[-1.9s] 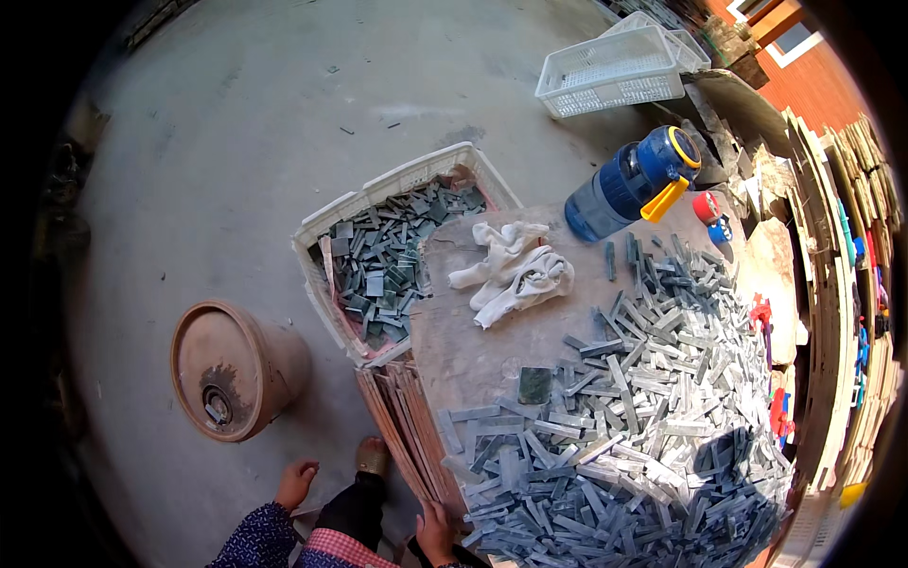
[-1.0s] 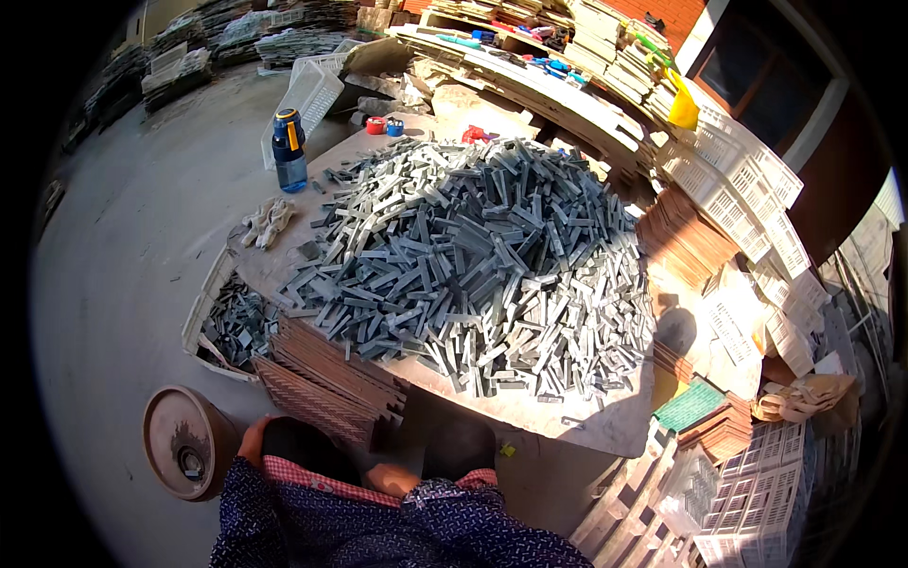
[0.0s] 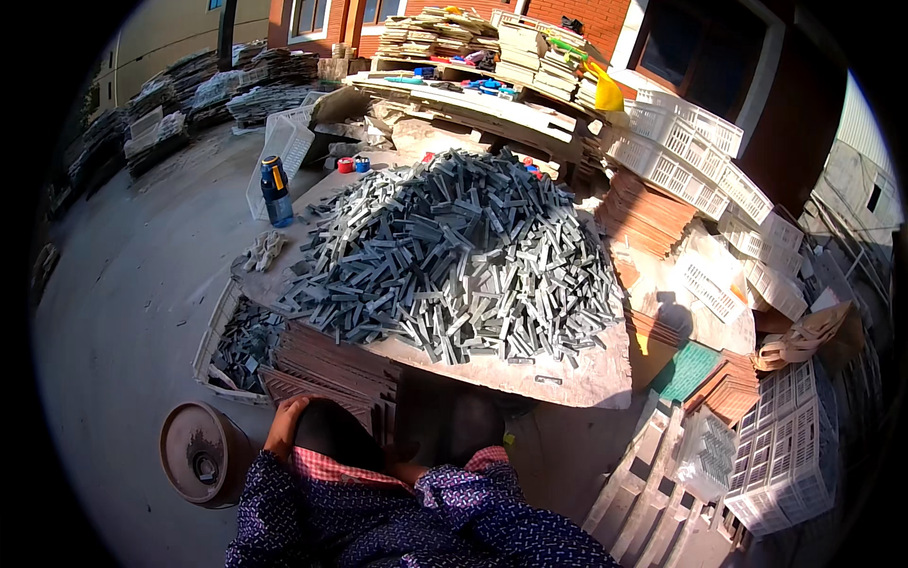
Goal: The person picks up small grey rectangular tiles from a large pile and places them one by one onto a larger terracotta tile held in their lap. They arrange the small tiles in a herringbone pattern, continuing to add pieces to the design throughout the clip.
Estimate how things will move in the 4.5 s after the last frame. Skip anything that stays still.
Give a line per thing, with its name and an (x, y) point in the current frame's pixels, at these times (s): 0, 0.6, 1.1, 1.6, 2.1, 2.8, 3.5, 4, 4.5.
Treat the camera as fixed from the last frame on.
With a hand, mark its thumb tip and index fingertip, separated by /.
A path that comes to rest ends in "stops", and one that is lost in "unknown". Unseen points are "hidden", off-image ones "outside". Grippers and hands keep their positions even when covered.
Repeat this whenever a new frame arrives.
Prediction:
terracotta herringbone template tile: (309, 393) (309, 393) (309, 393) (309, 393) (309, 393) (305, 407) (298, 431) (192, 371) (317, 406)
left hand: (305, 400)/(320, 399) (351, 411)/(353, 406) (382, 365)/(377, 365) (364, 381)/(358, 381) (348, 389)/(340, 391) (259, 364)/(255, 378) (262, 406)/(261, 406) (140, 377)/(140, 369) (151, 355)/(197, 340)
right hand: (380, 477)/(377, 479) (402, 445)/(402, 446) (419, 381)/(418, 384) (398, 407)/(399, 407) (397, 391)/(397, 392) (387, 436)/(388, 431) (403, 447)/(408, 436) (321, 379)/(325, 340) (396, 400)/(392, 387)

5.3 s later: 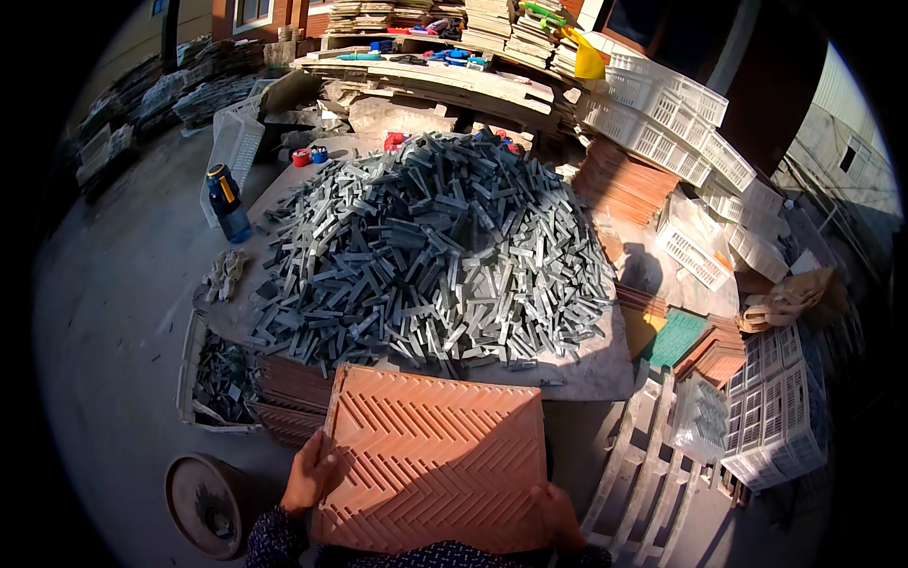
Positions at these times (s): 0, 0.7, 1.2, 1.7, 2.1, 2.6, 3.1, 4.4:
terracotta herringbone template tile: (431, 457) (488, 385) (487, 428) (486, 334) (420, 333) (374, 403) (401, 426) (417, 474)
left hand: (337, 456)/(335, 430) (285, 406)/(357, 401) (404, 466)/(412, 466) (329, 421)/(377, 400) (390, 421)/(403, 404) (340, 477)/(347, 462) (339, 480)/(336, 470) (356, 519)/(368, 502)
right hand: (533, 487)/(525, 487) (632, 355)/(620, 361) (536, 342)/(543, 341) (624, 322)/(627, 334) (507, 442)/(498, 438) (502, 473)/(498, 480) (574, 489)/(576, 474) (513, 530)/(515, 508)

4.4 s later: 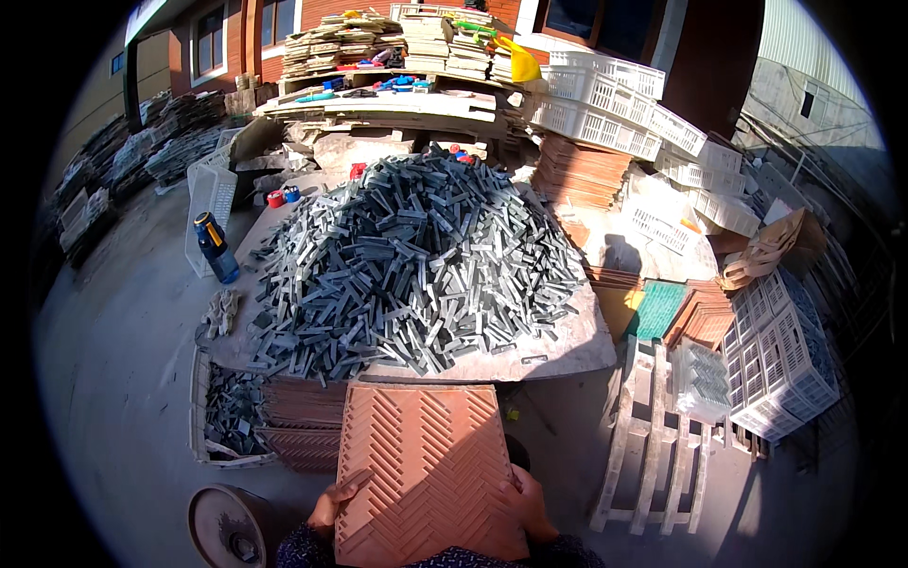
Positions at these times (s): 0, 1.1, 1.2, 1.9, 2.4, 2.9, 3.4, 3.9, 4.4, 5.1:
handful of small grey tiles: hidden (338, 323) (338, 323) (334, 330) (351, 327) (373, 327) (390, 356) (410, 419) (413, 423) (424, 428)
left hand: (357, 483)/(368, 472) (311, 339)/(293, 325) (308, 331)/(294, 322) (315, 324)/(313, 312) (329, 321)/(311, 301) (350, 316)/(338, 293) (367, 356)/(368, 344) (383, 433)/(387, 419) (396, 422)/(395, 391) (386, 453)/(386, 435)
right hand: (501, 480)/(500, 461) (365, 323)/(382, 291) (360, 316)/(382, 284) (340, 319)/(357, 290) (358, 314)/(366, 293) (375, 320)/(382, 294) (395, 363)/(398, 346) (422, 426)/(416, 409) (410, 405)/(405, 391) (452, 449)/(456, 438)

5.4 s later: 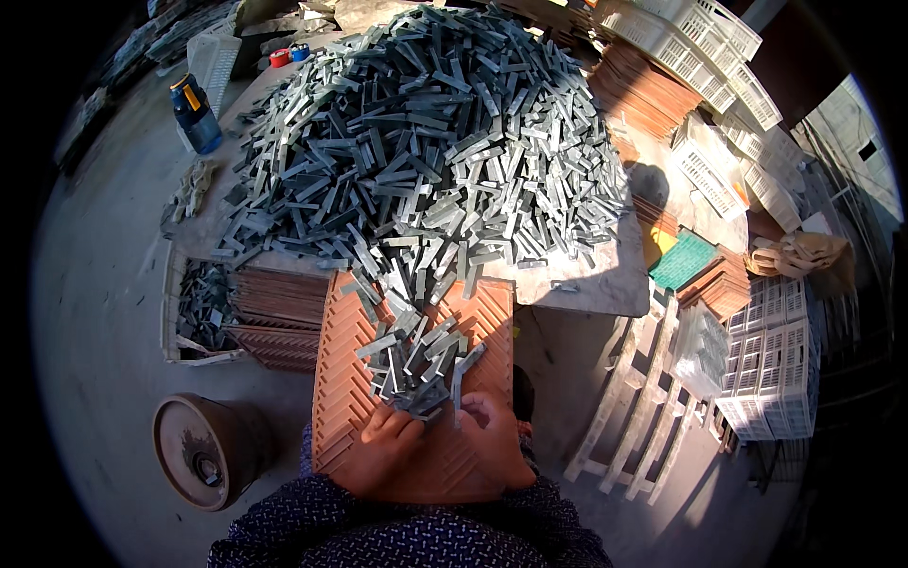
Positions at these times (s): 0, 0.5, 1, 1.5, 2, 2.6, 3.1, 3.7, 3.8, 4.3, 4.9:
small dark grey rectangular tile: hidden (476, 415) (476, 427) (480, 436) (502, 474) (496, 457) (501, 446) (500, 441) (500, 441) (504, 445) (493, 442)
small grey rectangular tile: hidden (435, 416) (435, 416) (432, 418) (380, 466) (391, 463) (404, 457) (418, 451) (424, 453) (476, 449) (472, 455)
left hand: (410, 445)/(418, 429) (407, 441)/(415, 424) (409, 428)/(419, 413) (411, 431)/(414, 415) (368, 479)/(365, 468) (374, 476)/(373, 463) (388, 469)/(387, 457) (404, 465)/(403, 452) (412, 471)/(410, 457) (466, 471)/(465, 453) (467, 467)/(466, 456)
right hand: (456, 415)/(458, 398) (481, 426)/(474, 406) (492, 425)/(488, 417) (474, 443)/(481, 428) (498, 482)/(502, 467) (493, 462)/(499, 449) (495, 451)/(502, 439) (523, 434)/(525, 424) (523, 437)/(525, 427) (520, 438)/(525, 430) (494, 456)/(482, 444)

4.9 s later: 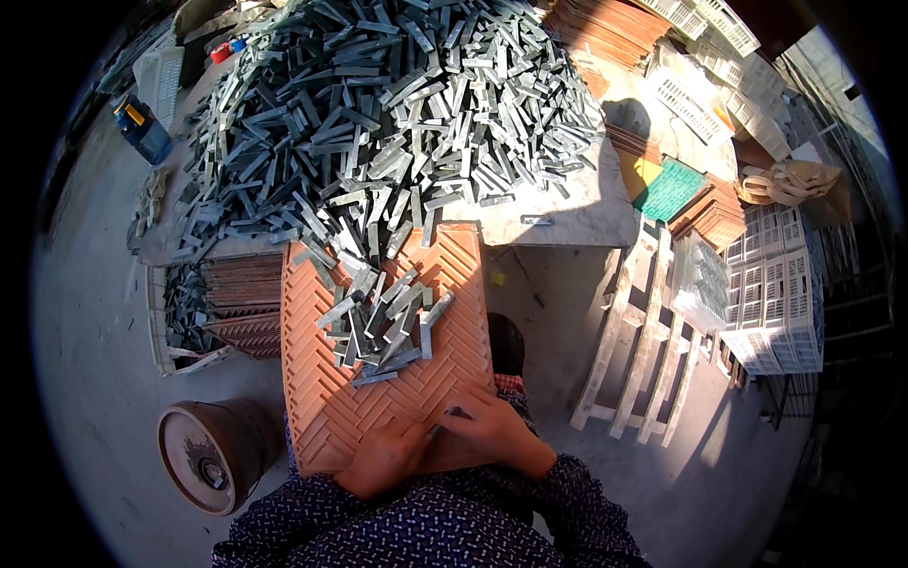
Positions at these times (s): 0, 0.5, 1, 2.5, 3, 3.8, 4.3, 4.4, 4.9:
small dark grey rectangular tile: (460, 412) (479, 416) stops
small grey rectangular tile: (426, 339) (426, 339) (440, 346) (472, 400) stops
small grey rectangular tile: hidden hidden hidden (432, 415) (435, 401) (444, 404) (432, 396) (438, 400) (448, 405)
small light grey rectangular tile: (438, 310) (438, 310) (438, 310) (450, 318) (473, 368) (477, 389) (480, 388) (482, 390) (486, 395)
left hand: (429, 444)/(426, 431) (430, 451)/(432, 426) (398, 388)/(403, 367) (416, 441)/(417, 416) (409, 439)/(424, 408) (436, 439)/(434, 410) (434, 440)/(446, 417) (434, 443)/(448, 424) (437, 426)/(437, 406)
right hand: (458, 429)/(441, 417) (473, 381)/(476, 369) (447, 369)/(452, 357) (442, 338)/(455, 321) (474, 385)/(480, 371) (490, 406)/(488, 391) (493, 407)/(495, 391) (495, 406)/(497, 391) (503, 411)/(505, 396)

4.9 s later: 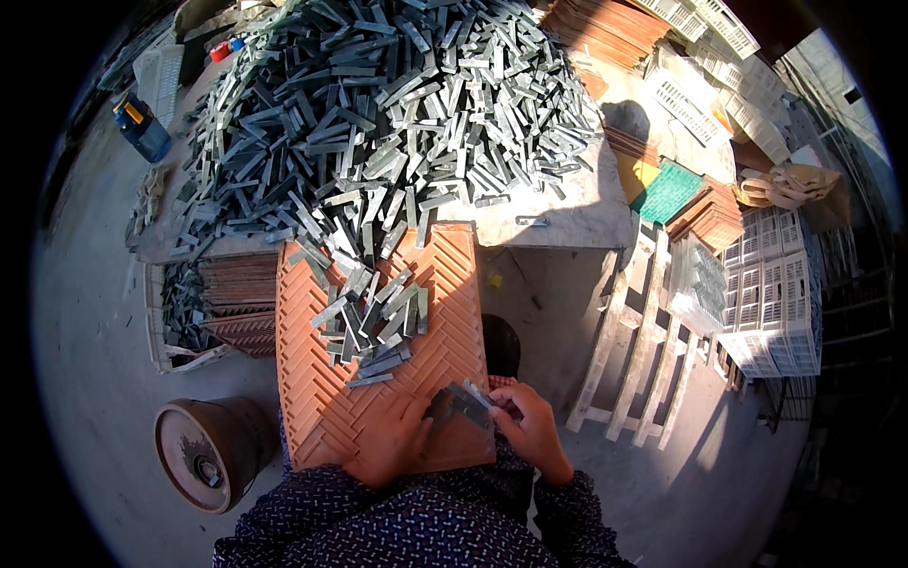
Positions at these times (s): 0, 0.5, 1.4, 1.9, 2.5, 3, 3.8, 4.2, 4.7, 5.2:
small light grey rectangular tile: (478, 395) (478, 393) hidden hidden (450, 384) (450, 384) hidden hidden hidden hidden
small grey rectangular tile: (370, 379) (370, 379) (368, 380) (389, 395) (423, 400) (412, 401) hidden hidden hidden (372, 416)
small grey rectangular tile: (421, 311) (421, 311) (421, 311) (412, 308) (475, 360) (460, 372) (369, 437) (357, 437) (354, 433) (344, 432)
left hand: (428, 426)/(428, 405) (425, 421)/(430, 403) (350, 392)/(354, 372) (380, 406)/(383, 390) (400, 425)/(406, 400) (384, 403)/(387, 379) (298, 435)/(299, 423) (296, 438)/(296, 426) (295, 416)/(295, 404) (314, 379)/(303, 358)
right hand: (494, 411)/(496, 396) (487, 404)/(489, 390) (420, 359)/(423, 338) (396, 326)/(406, 279) (469, 377)/(471, 353) (460, 394)/(456, 370) (374, 450)/(365, 431) (364, 449)/(359, 433) (368, 421)/(367, 412) (353, 369)/(347, 352)

